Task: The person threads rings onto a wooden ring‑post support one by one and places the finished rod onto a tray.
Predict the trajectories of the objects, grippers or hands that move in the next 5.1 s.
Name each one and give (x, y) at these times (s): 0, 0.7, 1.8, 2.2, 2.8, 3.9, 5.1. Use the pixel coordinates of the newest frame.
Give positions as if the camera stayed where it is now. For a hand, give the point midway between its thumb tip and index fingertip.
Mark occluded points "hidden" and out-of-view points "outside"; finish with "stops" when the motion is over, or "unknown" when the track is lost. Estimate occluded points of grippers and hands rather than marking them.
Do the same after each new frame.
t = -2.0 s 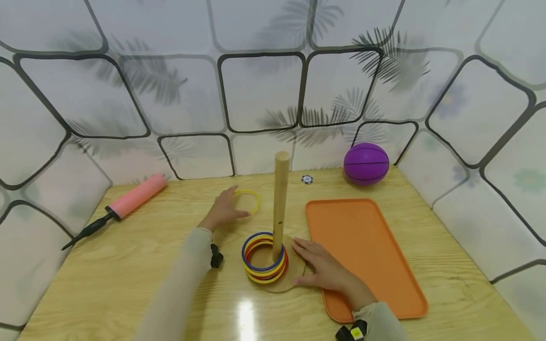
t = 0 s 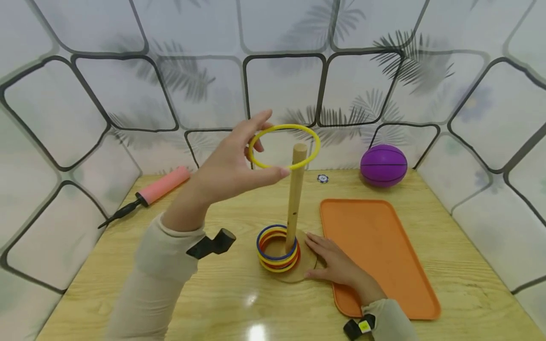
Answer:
yellow plastic ring: (284, 147) (302, 187) (282, 242) (278, 243) (278, 243) (278, 243) hidden
left hand: (280, 141) (297, 181) (280, 237) (276, 242) (281, 228) (295, 218) unknown
right hand: (305, 255) (305, 255) (305, 255) (305, 255) (306, 254) (409, 248) unknown

